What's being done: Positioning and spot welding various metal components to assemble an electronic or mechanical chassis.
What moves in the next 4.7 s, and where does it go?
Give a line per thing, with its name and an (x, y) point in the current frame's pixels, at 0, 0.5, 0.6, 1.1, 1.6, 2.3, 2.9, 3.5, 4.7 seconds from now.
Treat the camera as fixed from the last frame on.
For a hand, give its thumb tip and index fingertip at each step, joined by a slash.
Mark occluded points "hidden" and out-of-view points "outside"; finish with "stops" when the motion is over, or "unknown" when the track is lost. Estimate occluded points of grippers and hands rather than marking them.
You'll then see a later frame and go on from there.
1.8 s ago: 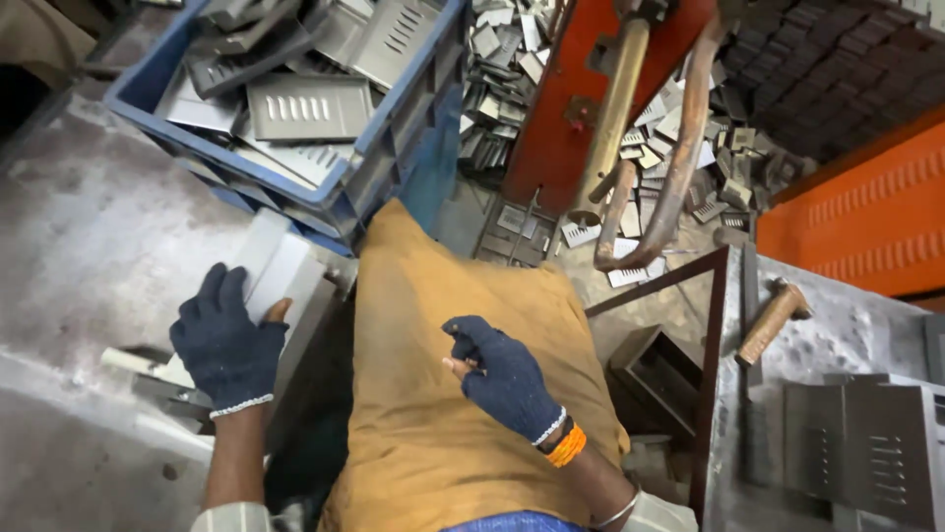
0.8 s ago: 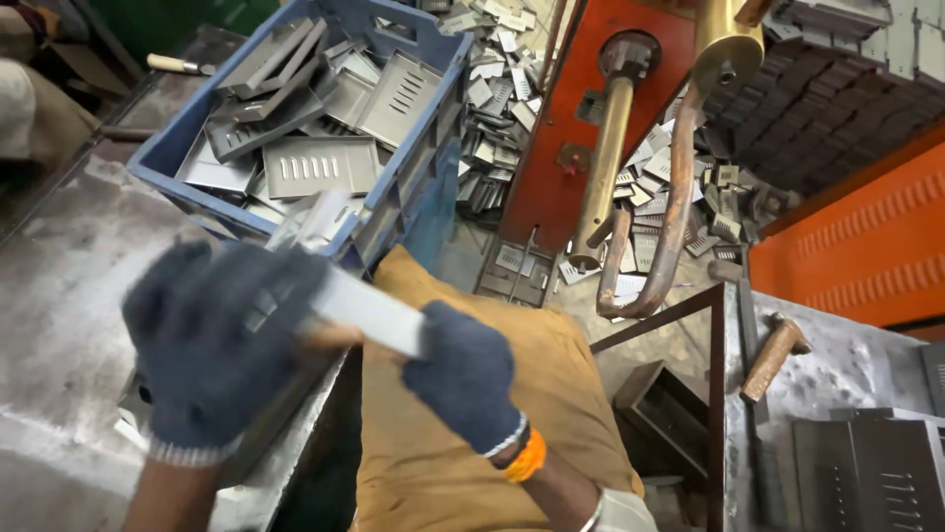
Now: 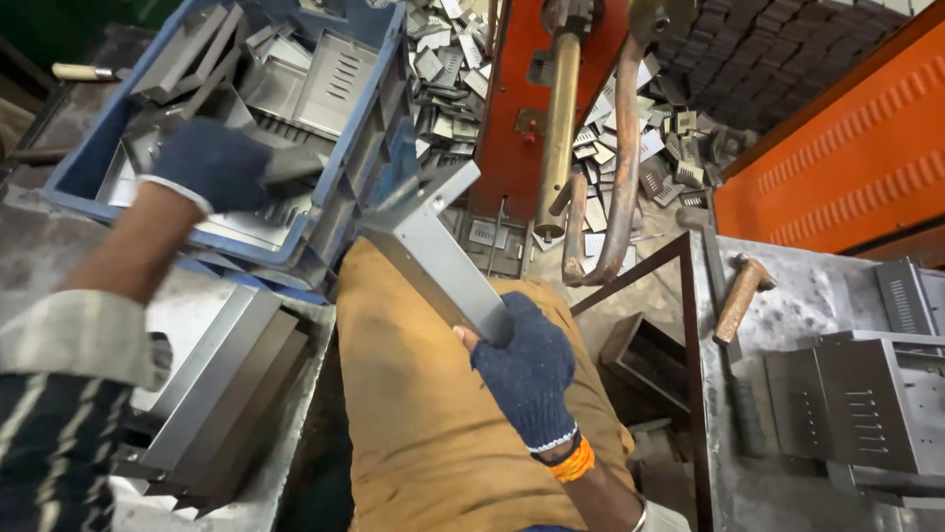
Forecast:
grey U-shaped metal chassis: (443, 273) (800, 224) (879, 235) (657, 269) (650, 294) (642, 293) (653, 217) (659, 208) (652, 261)
small louvered metal end panel: (281, 166) (341, 264) (432, 319) (469, 321) (529, 328) (535, 321) (544, 245) (551, 233) (593, 349)
left hand: (262, 192)/(249, 172) (400, 270)/(382, 262) (437, 311)/(426, 305) (466, 314)/(512, 304) (498, 305)/(539, 327) (513, 307)/(550, 306) (571, 291)/(528, 228) (579, 268)/(525, 210) (541, 295)/(546, 257)
right hand: (457, 331)/(497, 319) (821, 290)/(839, 243) (927, 297)/(916, 234) (684, 319)/(665, 286) (622, 366)/(632, 328) (622, 367)/(639, 331) (630, 282)/(632, 254) (632, 271)/(641, 233) (697, 301)/(668, 278)

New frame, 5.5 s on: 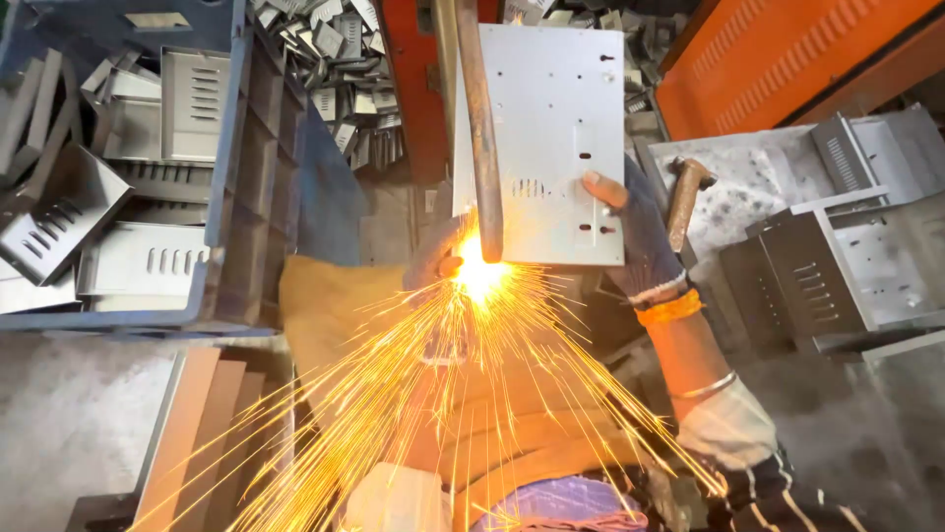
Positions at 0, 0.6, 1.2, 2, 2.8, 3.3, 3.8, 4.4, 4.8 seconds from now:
grey U-shaped metal chassis: (540, 145) (536, 131) (514, 143) (452, 141) (576, 227) (609, 215) (599, 197) (512, 379) (394, 249)
small louvered metal end panel: (543, 271) (561, 256) (521, 270) (455, 267) (474, 235) (479, 235) (477, 232) (507, 350) (536, 261)
left hand: (456, 264)/(460, 230) (518, 270)/(473, 217) (457, 273)/(435, 220) (395, 260)/(390, 242) (493, 247)/(454, 171) (500, 270)/(465, 177) (490, 258)/(465, 177) (381, 339)/(408, 331) (461, 216)/(428, 249)
right hand: (593, 181)/(579, 156) (602, 149)/(580, 135) (578, 169)/(560, 137) (521, 168)/(506, 146) (533, 193)/(556, 219) (534, 202)/(567, 227) (526, 203)/(552, 217) (584, 286)/(579, 298) (544, 279)/(547, 215)

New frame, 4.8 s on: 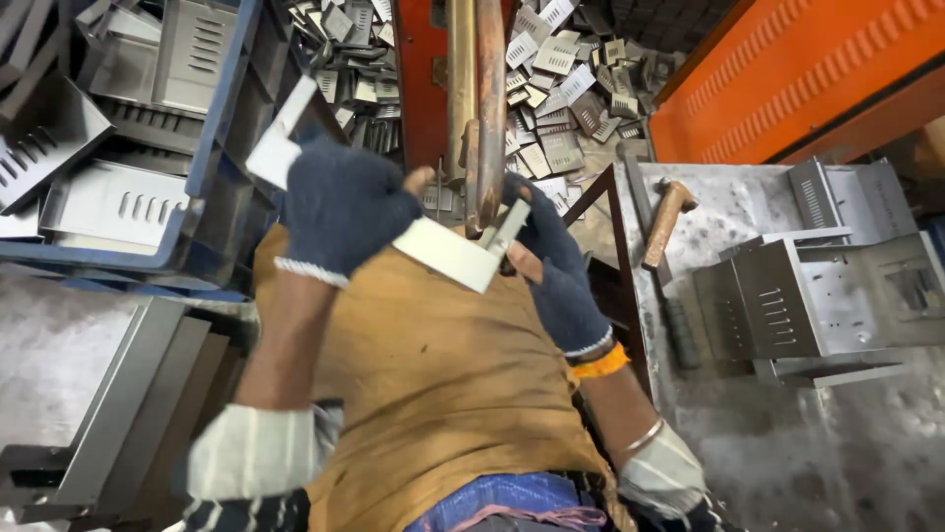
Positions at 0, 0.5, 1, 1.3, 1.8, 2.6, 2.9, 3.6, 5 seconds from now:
grey U-shaped metal chassis: (369, 214) (359, 190) (372, 188) (387, 179) (414, 230) (913, 265) (850, 283) stops
small louvered metal end panel: (506, 236) (504, 207) (509, 210) (510, 206) (526, 245) (869, 352) (773, 294) stops
grey U-shaped metal chassis: (115, 399) (115, 399) (115, 399) (115, 399) (115, 399) hidden hidden (96, 337) (281, 207)
small louvered metal end panel: (118, 205) (118, 205) (118, 205) (118, 205) (118, 205) (118, 205) (118, 205) (118, 205) (193, 192)
left hand: (435, 173)/(398, 203) (421, 152)/(385, 168) (435, 162)/(394, 173) (445, 136)/(413, 145) (458, 187)/(418, 211) (803, 372)/(852, 330) (727, 352)/(748, 322) (200, 292)/(129, 260) (168, 204)/(166, 204)
right hand: (510, 248)/(521, 188) (474, 246)/(513, 160) (483, 251)/(507, 171) (557, 190)/(519, 161) (537, 258)/(553, 181) outside (928, 311)/(914, 335) (350, 317)/(314, 296) (369, 267)/(399, 245)

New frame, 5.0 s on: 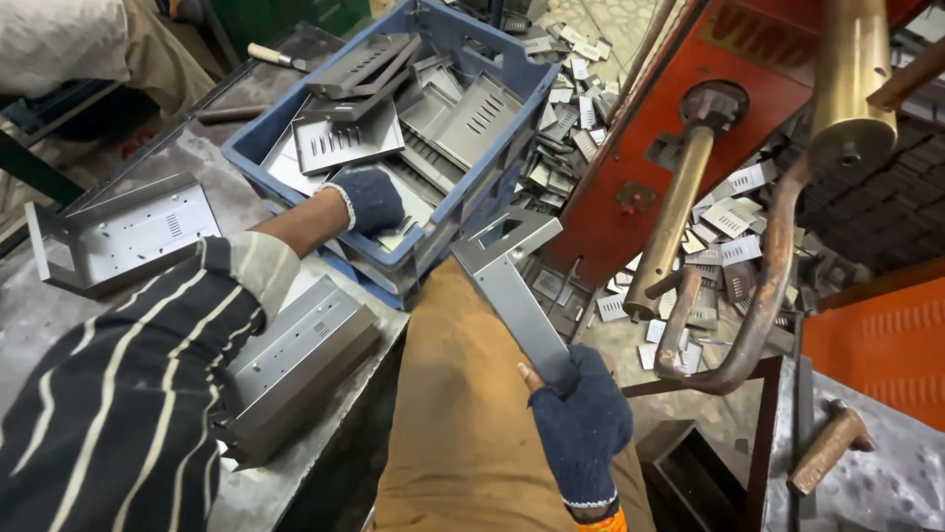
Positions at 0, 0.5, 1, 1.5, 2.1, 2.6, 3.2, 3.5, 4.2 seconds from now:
grey U-shaped metal chassis: (520, 307) (539, 297) hidden (855, 448) (792, 443) (854, 426) (858, 370) (856, 365) (816, 425)
small louvered metal end panel: (396, 214) (379, 153) (463, 299) (553, 358) (609, 392) (632, 369) (650, 308) (649, 305) hidden
left hand: (378, 218)/(377, 217) (350, 188)/(344, 170) (450, 261)/(483, 268) (543, 341)/(579, 361) (590, 347)/(615, 354) (667, 432)/(620, 321) (677, 362)/(632, 271) (673, 358)/(637, 271) (527, 248)/(549, 235)
right hand: (525, 369)/(561, 363) (527, 358)/(565, 368) outside (757, 459)/(747, 425) (707, 474)/(718, 433) (731, 439)/(742, 397) (737, 379)/(761, 348) (731, 378)/(748, 348) (735, 461)/(735, 405)

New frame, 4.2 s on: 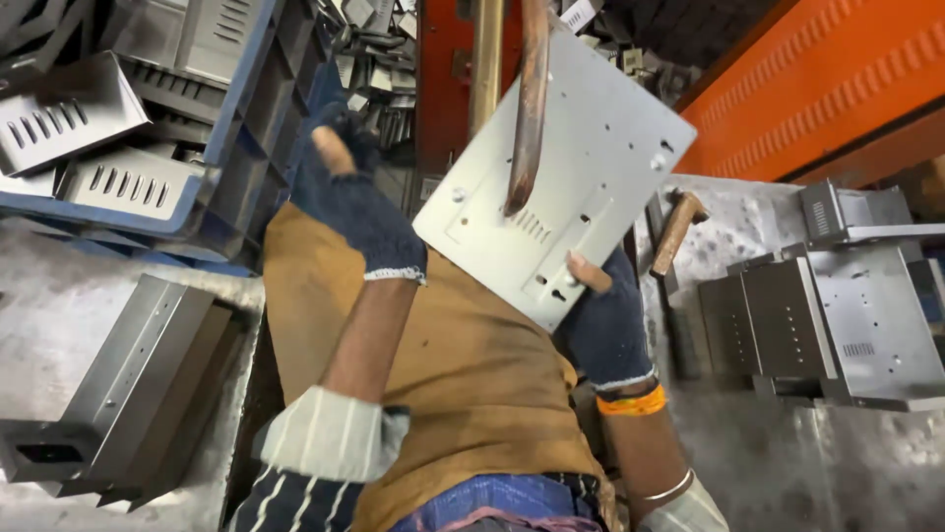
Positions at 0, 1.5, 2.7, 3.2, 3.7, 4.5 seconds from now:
grey U-shaped metal chassis: (555, 177) (580, 130) (530, 142) (490, 143) (551, 250) (624, 232)
small louvered metal end panel: hidden (553, 252) (518, 262) (472, 260) (484, 237) (500, 221)
left hand: (317, 143)/(344, 123) (475, 242)/(490, 191) (436, 258)/(429, 195) (398, 251)/(395, 207) (480, 228)/(434, 206) (513, 264)/(495, 160)
right hand: (574, 260)/(568, 214) (634, 173)/(619, 153) (586, 172)/(572, 147) (551, 174)/(542, 145) (607, 218)/(662, 192) (551, 207)/(576, 231)

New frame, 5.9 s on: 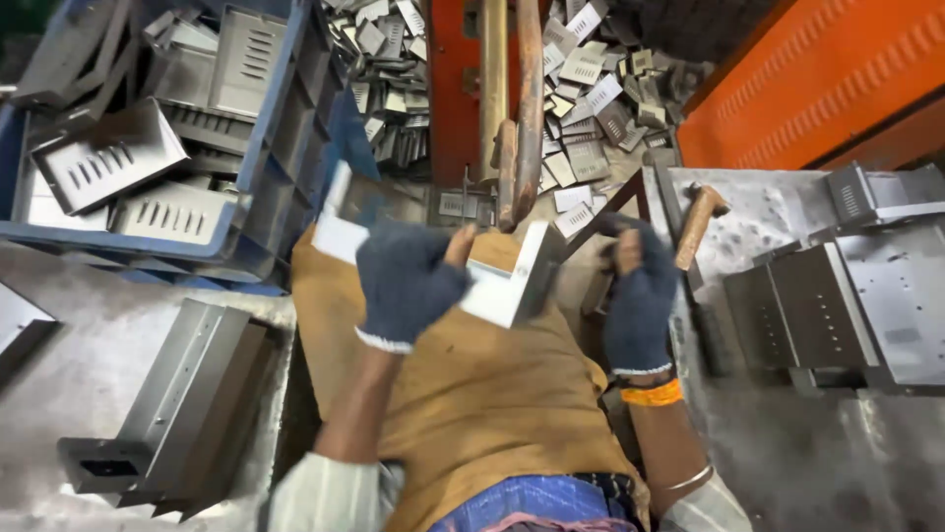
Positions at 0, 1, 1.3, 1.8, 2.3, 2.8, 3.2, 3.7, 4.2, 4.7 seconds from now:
grey U-shaped metal chassis: (421, 273) (412, 173) (419, 180) (432, 158) (511, 300) outside outside (919, 299) stops
small louvered metal end panel: (539, 273) (541, 204) (543, 207) (544, 195) (612, 300) (899, 346) (856, 289) (864, 291) stops
grey U-shaped metal chassis: (177, 396) (177, 396) (177, 396) (177, 396) (177, 396) hidden hidden hidden (182, 395) (128, 362)
left hand: (477, 228)/(457, 263) (498, 183)/(459, 188) (497, 184)/(464, 195) (503, 162)/(477, 163) (582, 288)/(553, 307) (817, 343)/(838, 311) (759, 312)/(759, 301) (435, 253)/(446, 259) (221, 394)/(187, 385) (190, 383)/(181, 319)
right hand: (624, 235)/(605, 225) (528, 254)/(542, 173) (526, 252)/(542, 179) (580, 195)/(554, 161) (634, 298)/(602, 244) outside (873, 283)/(930, 271) (467, 323)/(459, 323) (312, 349)/(276, 320) (244, 352)/(213, 309)

